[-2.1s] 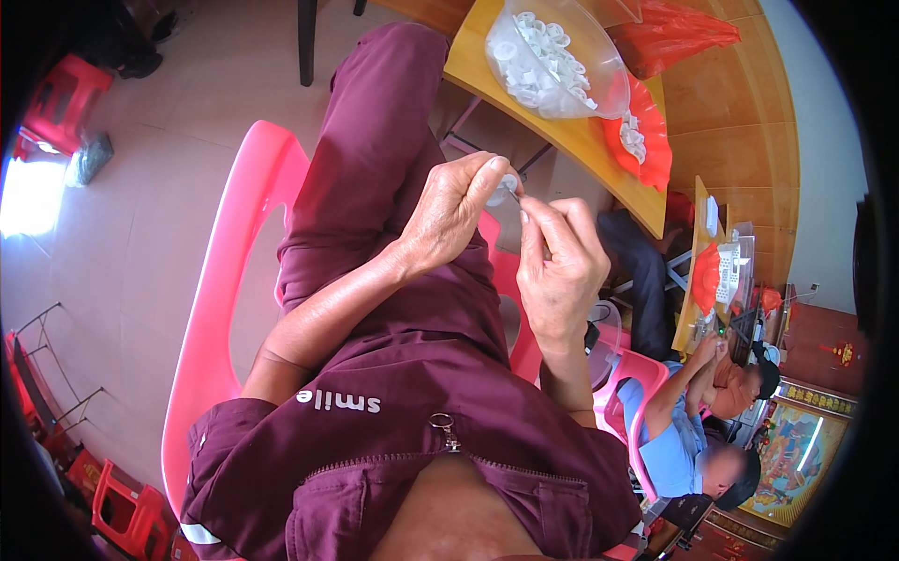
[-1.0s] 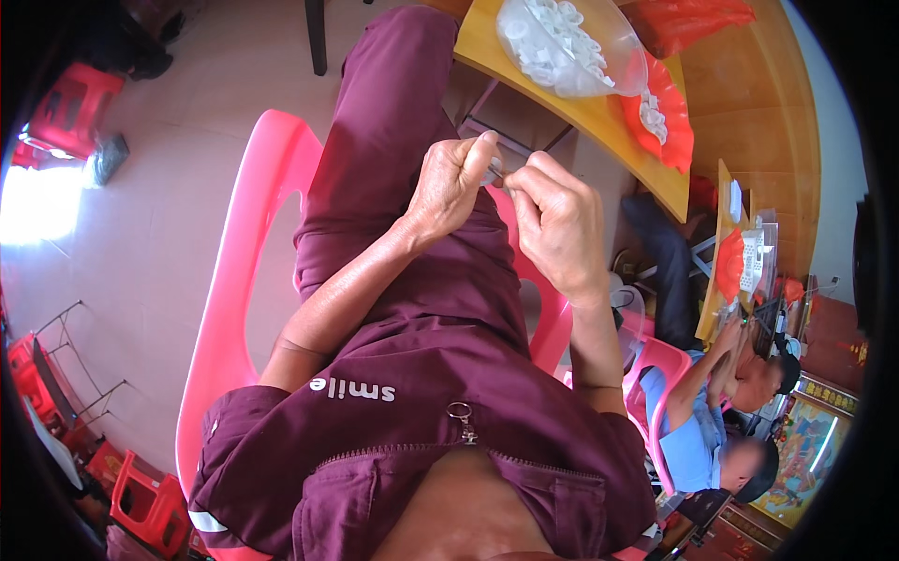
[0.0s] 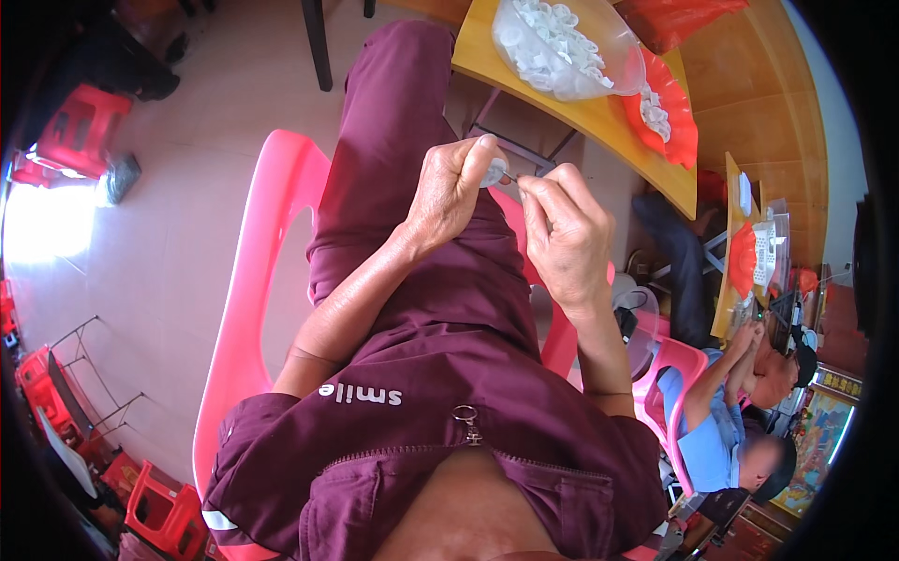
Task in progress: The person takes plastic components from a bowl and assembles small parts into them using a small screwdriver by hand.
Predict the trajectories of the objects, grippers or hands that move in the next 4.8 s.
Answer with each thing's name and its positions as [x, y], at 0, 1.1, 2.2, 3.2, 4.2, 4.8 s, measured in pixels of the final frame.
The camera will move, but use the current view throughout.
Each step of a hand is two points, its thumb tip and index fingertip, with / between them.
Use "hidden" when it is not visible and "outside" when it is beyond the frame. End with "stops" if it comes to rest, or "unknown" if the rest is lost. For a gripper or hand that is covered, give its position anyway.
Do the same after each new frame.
round white plastic component: [493, 171] [493, 162] [622, 200] [603, 213] [605, 205] [605, 213]
small yellow-handled screwdriver: [520, 184] [513, 177] [623, 261] [634, 265] [629, 245] [623, 243]
left hand: [488, 134]/[499, 174] [488, 132]/[498, 163] [603, 183]/[630, 172] [596, 208]/[619, 195] [599, 218]/[613, 185] [595, 235]/[625, 199]
right hand: [524, 190]/[526, 187] [524, 186]/[524, 178] [640, 228]/[642, 205] [607, 223]/[625, 215] [614, 214]/[621, 204] [608, 215]/[612, 204]

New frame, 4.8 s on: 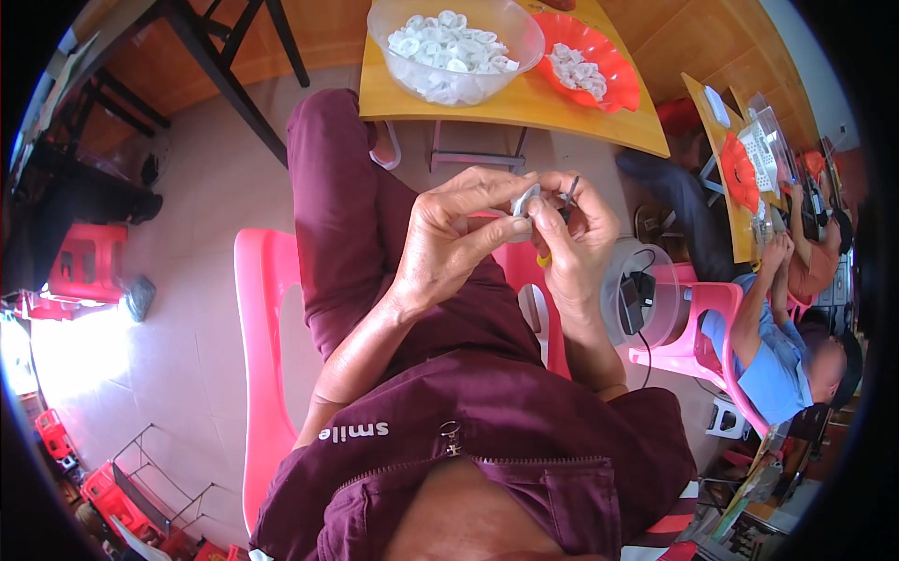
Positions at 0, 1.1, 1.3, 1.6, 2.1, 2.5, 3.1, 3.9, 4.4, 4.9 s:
round white plastic component: [525, 201] [523, 200] [523, 201] [525, 203] [504, 187] [499, 184] [496, 188] [490, 189] [484, 185] [482, 183]
small yellow-handled screwdriver: [559, 222] [564, 215] [563, 214] [565, 215] [559, 220] [539, 226] [522, 211] [518, 217] [510, 207] [509, 203]
left hand: [522, 227]/[535, 179] [521, 223]/[529, 177] [518, 223]/[531, 177] [523, 227]/[534, 180] [498, 207]/[505, 163] [497, 207]/[496, 160] [497, 203]/[505, 158] [503, 202]/[503, 164] [498, 192]/[500, 165] [494, 187]/[495, 164]
right hand: [531, 201]/[533, 188] [529, 204]/[533, 191] [528, 202]/[534, 191] [529, 200]/[537, 192] [547, 210]/[544, 180] [525, 212]/[523, 187] [522, 216]/[516, 190] [521, 211]/[518, 196] [513, 211]/[513, 196] [509, 210]/[509, 193]

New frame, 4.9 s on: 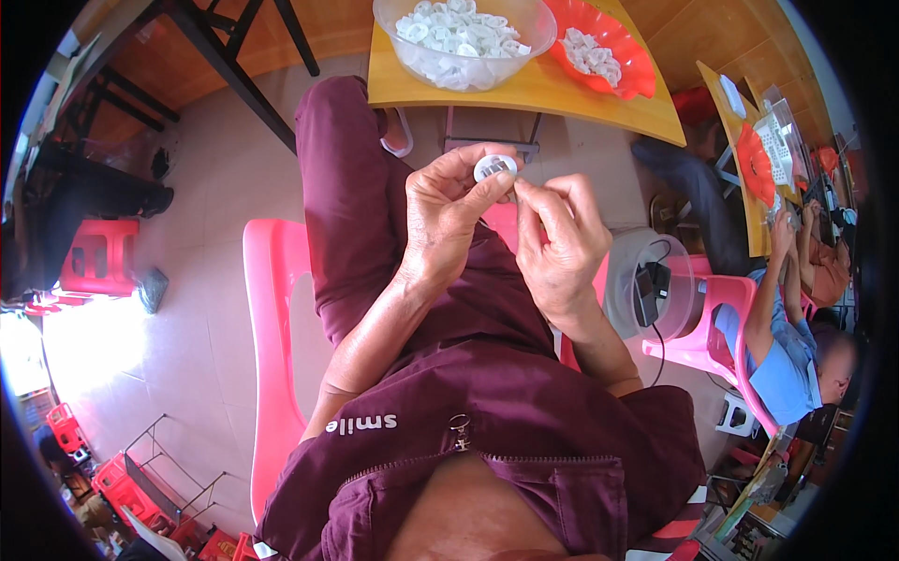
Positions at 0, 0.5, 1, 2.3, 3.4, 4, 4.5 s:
small yellow-handled screwdriver: [523, 192] [517, 188] [516, 187] [512, 181] [536, 206] [532, 205] [504, 181]
left hand: [507, 175]/[508, 151] [502, 173]/[501, 146] [504, 175]/[506, 152] [497, 168]/[498, 147] [474, 167]/[495, 137] [483, 171]/[499, 137] [479, 171]/[490, 138]
right hand: [522, 199]/[523, 182] [519, 198]/[519, 182] [517, 196]/[518, 181] [514, 192]/[512, 176] [521, 192]/[521, 183] [519, 190]/[518, 179] [506, 198]/[502, 179]

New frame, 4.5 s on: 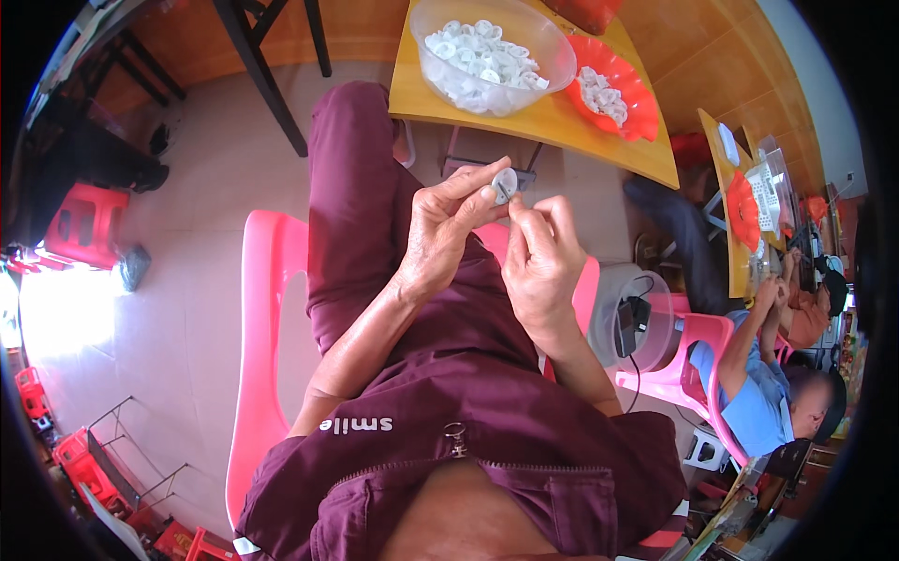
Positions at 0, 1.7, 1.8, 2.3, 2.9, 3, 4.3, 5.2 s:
round white plastic component: [501, 185] [497, 180] [490, 184] [480, 195] [475, 201] [478, 202] [456, 210] hidden
small yellow-handled screwdriver: [514, 205] [543, 238] [545, 240] [522, 217] [506, 202] [506, 204] [478, 218] [461, 223]
left hand: [493, 192]/[507, 162] [476, 177]/[495, 153] [464, 175]/[496, 160] [457, 170]/[500, 176] [464, 164]/[493, 201] [466, 168]/[491, 204] [444, 182]/[460, 205] [311, 407]/[576, 235]
right hand: [513, 220]/[513, 202] [530, 228]/[530, 221] [533, 225]/[533, 214] [522, 216]/[516, 200] [526, 213]/[511, 197] [527, 210]/[513, 199] [488, 231]/[489, 224] [604, 86]/[633, 60]

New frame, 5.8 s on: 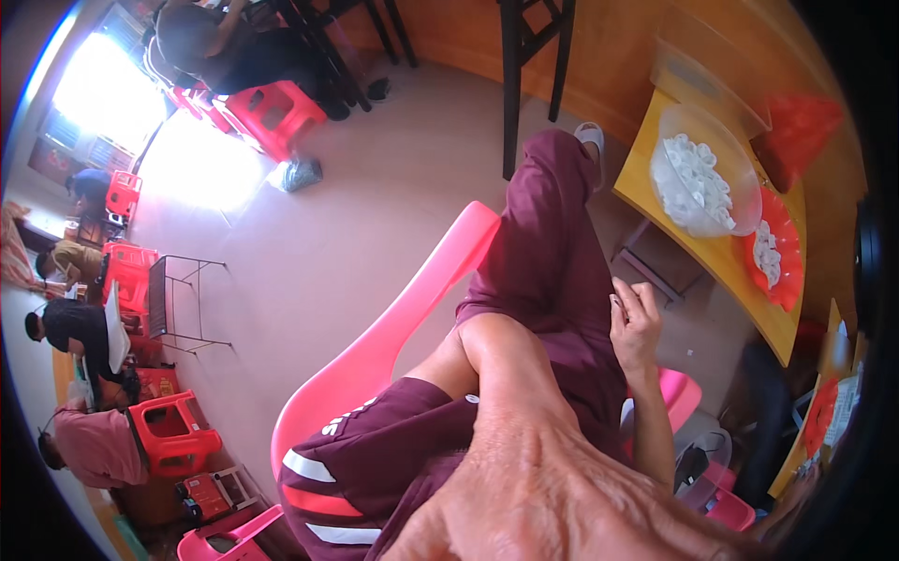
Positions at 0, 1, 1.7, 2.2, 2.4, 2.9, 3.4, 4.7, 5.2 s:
small yellow-handled screwdriver: [618, 304] [614, 301] [603, 295] [600, 295] [605, 296] [605, 296] [606, 299] hidden [754, 291]
round white plastic component: hidden hidden hidden hidden hidden hidden hidden [721, 165] [719, 262]
left hand: [328, 476]/[565, 419] [288, 528]/outside [349, 392]/[444, 512] [302, 289]/[331, 417] [271, 303]/[299, 408] [219, 339]/[233, 415] [214, 243]/[203, 321] [334, 145]/[302, 184] [686, 239]/[701, 216]
right hand: [617, 296]/[617, 279] [615, 295]/[615, 285] [607, 295]/[606, 286] [603, 295]/[603, 288] [609, 299]/[608, 289] [604, 295]/[603, 286] [607, 298]/[605, 291] [721, 160]/[722, 158] [731, 259]/[734, 252]

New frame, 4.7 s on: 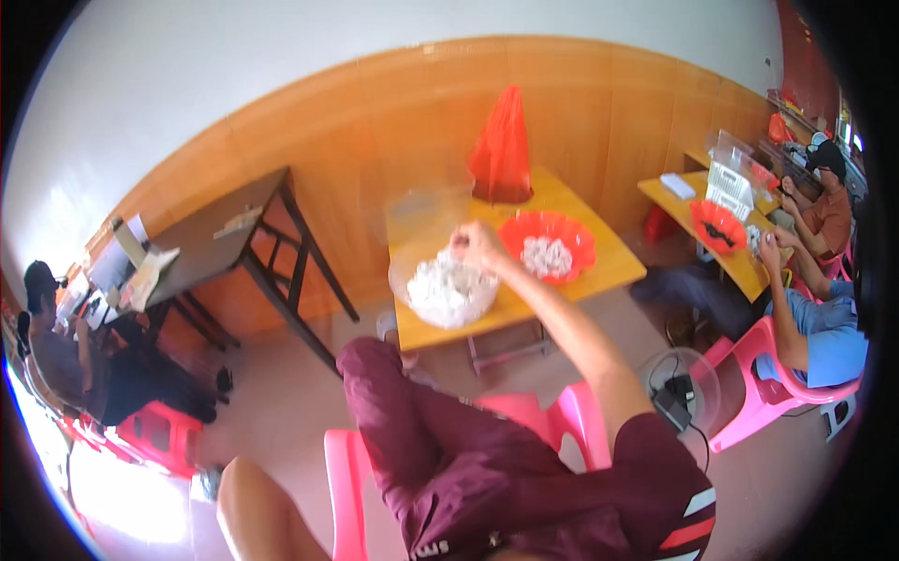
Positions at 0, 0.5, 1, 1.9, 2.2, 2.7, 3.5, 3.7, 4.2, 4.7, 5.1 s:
small yellow-handled screwdriver: hidden [503, 321] [504, 352] [505, 375] [504, 373] [496, 379] [485, 384] [497, 383] [493, 378] [486, 381] [482, 382]
round white plastic component: [455, 252] [464, 338] [463, 364] [471, 372] [472, 379] [458, 375] stops
left hand: [207, 456]/[204, 475] [419, 358]/[429, 328] [450, 370]/[454, 342] [455, 374]/[461, 357] [452, 376]/[461, 358] [444, 385]/[454, 352] [454, 393]/[454, 358] [463, 398]/[456, 358] [466, 394]/[457, 356] [463, 394]/[461, 357] [458, 392]/[460, 356]
right hand: [452, 250]/[452, 247] [468, 328]/[467, 321] [466, 360]/[460, 339] [474, 392]/[461, 355] [476, 395]/[458, 361] [475, 391]/[456, 355] [487, 385]/[469, 376] stops

